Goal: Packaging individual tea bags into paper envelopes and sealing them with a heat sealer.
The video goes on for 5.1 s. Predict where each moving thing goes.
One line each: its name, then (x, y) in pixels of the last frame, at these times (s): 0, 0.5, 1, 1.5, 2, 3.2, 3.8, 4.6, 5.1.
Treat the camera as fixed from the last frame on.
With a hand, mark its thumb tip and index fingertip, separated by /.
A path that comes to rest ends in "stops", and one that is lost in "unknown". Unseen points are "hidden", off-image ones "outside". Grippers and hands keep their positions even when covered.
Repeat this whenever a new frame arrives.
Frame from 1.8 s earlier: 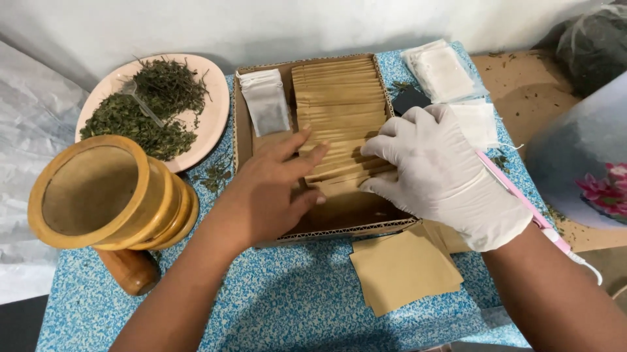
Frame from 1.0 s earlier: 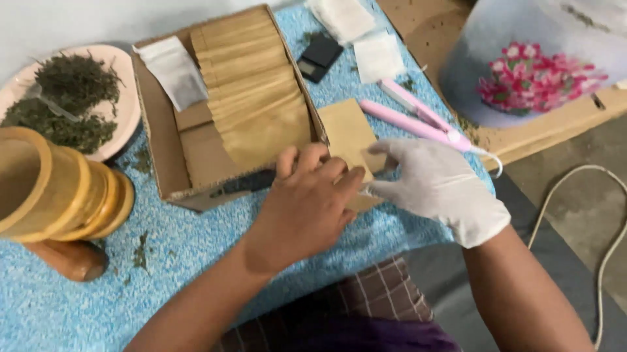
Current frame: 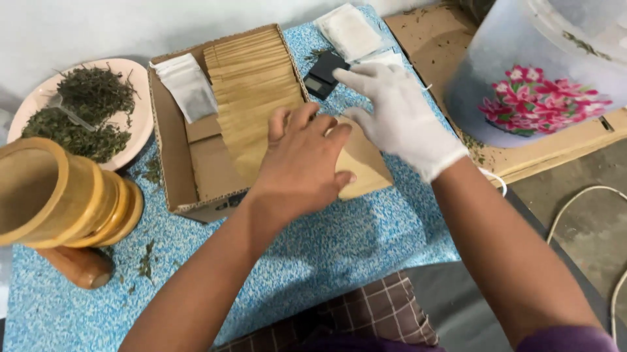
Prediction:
cardboard box of paper envelopes: (235, 122) (235, 122) (235, 122) (235, 122) (235, 122) (235, 122) (235, 122) (235, 122) (252, 123)
loose stack of brown paper envelopes: (355, 161) (355, 148) (346, 129) (342, 120) (343, 111) (345, 131) stops
left hand: (351, 177)/(344, 136) (364, 164)/(362, 150) (354, 161)/(348, 175) (348, 162)/(350, 165) (337, 136)/(336, 153) (343, 106)/(345, 93) (319, 79)/(320, 60) (152, 71)/(166, 60) (172, 69)/(175, 68)
right hand: (347, 111)/(337, 71) (369, 189)/(362, 156) (361, 164)/(345, 157) (365, 156)/(367, 159) (359, 154)/(360, 150) (369, 134)/(359, 103) (349, 101)/(344, 84) (206, 60)/(195, 54) (213, 67)/(201, 62)

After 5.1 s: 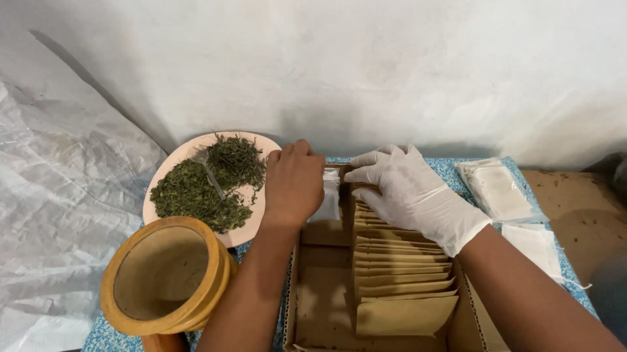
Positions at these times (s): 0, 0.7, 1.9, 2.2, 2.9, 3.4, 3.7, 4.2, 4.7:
cardboard box of paper envelopes: (377, 262) (378, 263) (381, 291) (382, 291) (383, 299) stops
white filled tea bag: (329, 200) (329, 200) (329, 200) (329, 200) (329, 200) (330, 221) (333, 226) (362, 255) (401, 261)
left hand: (313, 175)/(316, 175) (317, 173)/(323, 175) (325, 209)/(323, 218) (322, 203)/(317, 212) (318, 198)/(314, 210) (321, 196)/(320, 204) (331, 209)/(322, 219) (351, 251)/(353, 225) (387, 276)/(374, 228)
right hand: (357, 193)/(348, 184) (355, 195)/(350, 186) (340, 214)/(335, 192) (335, 214)/(333, 189) (344, 199)/(340, 188) (340, 203)/(332, 174) (330, 222)/(321, 189) (373, 246)/(365, 214) (414, 244)/(404, 217)

